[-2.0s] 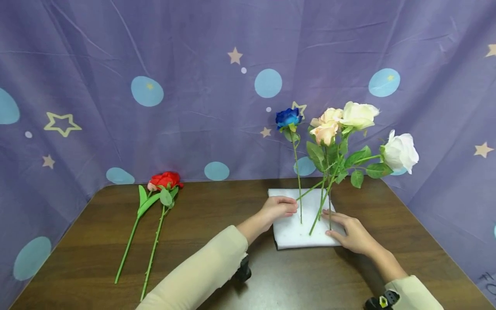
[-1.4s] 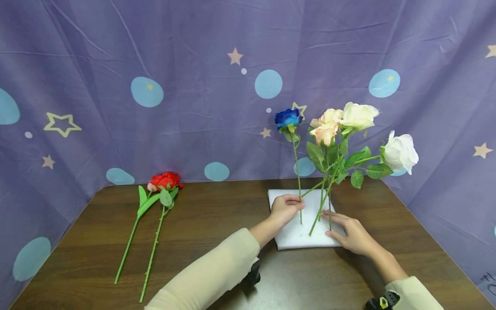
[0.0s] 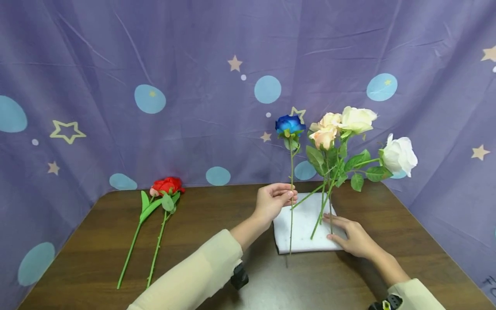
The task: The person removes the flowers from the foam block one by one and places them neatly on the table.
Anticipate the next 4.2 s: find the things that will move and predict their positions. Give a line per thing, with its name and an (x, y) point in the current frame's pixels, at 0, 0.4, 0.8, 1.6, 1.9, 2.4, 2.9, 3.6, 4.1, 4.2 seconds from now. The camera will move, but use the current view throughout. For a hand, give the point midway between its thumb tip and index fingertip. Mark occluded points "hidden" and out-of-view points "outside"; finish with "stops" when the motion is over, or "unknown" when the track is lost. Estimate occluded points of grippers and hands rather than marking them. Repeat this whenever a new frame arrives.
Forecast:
blue rose: (292, 169) (281, 174) (263, 179) (231, 185) (225, 187) (211, 195) (201, 204) (192, 213) (187, 217) (187, 218)
left hand: (289, 190) (278, 198) (260, 204) (228, 207) (221, 209) (207, 215) (195, 220) (188, 225) (182, 231) (180, 231)

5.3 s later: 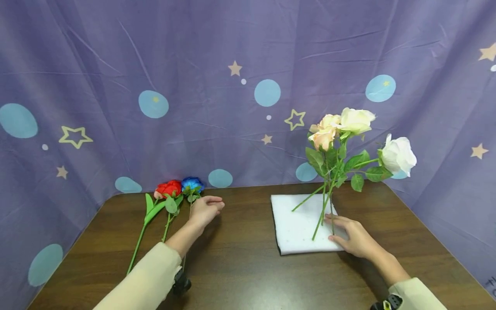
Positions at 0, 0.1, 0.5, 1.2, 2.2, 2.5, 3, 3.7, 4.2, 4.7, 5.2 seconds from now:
cream-yellow rose: (338, 169) (338, 169) (338, 169) (338, 169) (379, 225) (381, 226) (365, 199) (332, 175) (321, 173) (280, 169) (256, 174)
left hand: (217, 203) (227, 200) (264, 199) (310, 224) (319, 239) (322, 240) (330, 226) (320, 209) (307, 200) (274, 201) (254, 204)

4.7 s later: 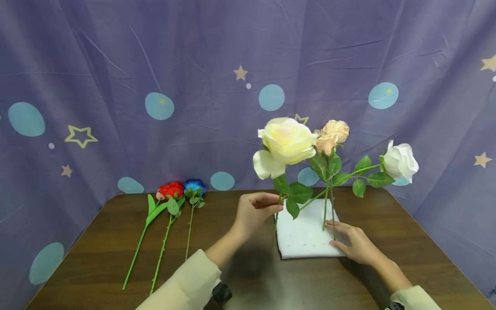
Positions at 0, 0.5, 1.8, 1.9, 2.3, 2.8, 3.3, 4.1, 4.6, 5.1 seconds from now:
cream-yellow rose: (283, 172) (259, 177) (216, 216) (214, 218) (214, 224) stops
left hand: (276, 204) (257, 207) (211, 232) (209, 234) (200, 231) (209, 222) (239, 210) (291, 204) (316, 206) (332, 212)

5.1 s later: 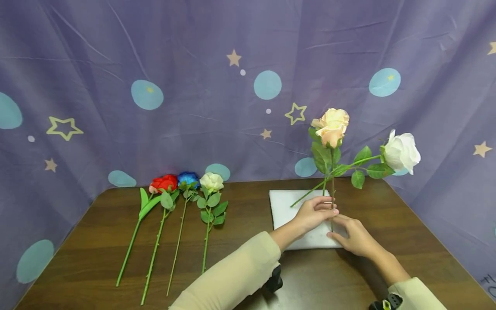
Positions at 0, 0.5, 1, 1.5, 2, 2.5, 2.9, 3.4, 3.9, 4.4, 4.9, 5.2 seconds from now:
small peach rosebud: (333, 171) (334, 177) (310, 163) (291, 170) (280, 177) (263, 187) (253, 198) (233, 216) stops
left hand: (330, 205) (333, 201) (310, 188) (290, 193) (279, 198) (262, 207) (250, 213) (230, 224) (224, 225) (232, 215) (262, 197) (279, 191)

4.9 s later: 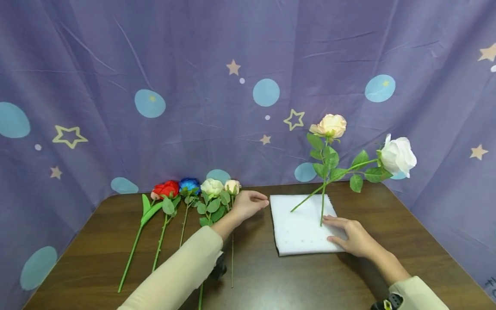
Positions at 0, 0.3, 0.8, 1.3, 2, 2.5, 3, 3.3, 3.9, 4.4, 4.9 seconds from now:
white rose: (360, 164) (360, 164) (360, 164) (361, 178) (357, 173) (372, 167) (343, 158) (300, 154) (273, 178) (255, 195) (243, 214)
left hand: (262, 201) (279, 195) (299, 200) (303, 202) (305, 197) (310, 189) (296, 193) (284, 197) (265, 212) (249, 224) (241, 240)

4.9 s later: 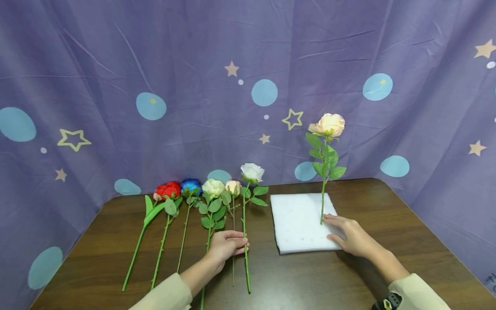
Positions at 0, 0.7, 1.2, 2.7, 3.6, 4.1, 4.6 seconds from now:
white rose: (244, 213) (242, 223) stops
large peach rose: (325, 161) (325, 161) (325, 161) (325, 161) (332, 169) (315, 156) (277, 155)
left hand: (242, 239) (236, 231) (244, 214) (317, 206) (320, 198) (307, 187) (276, 190)

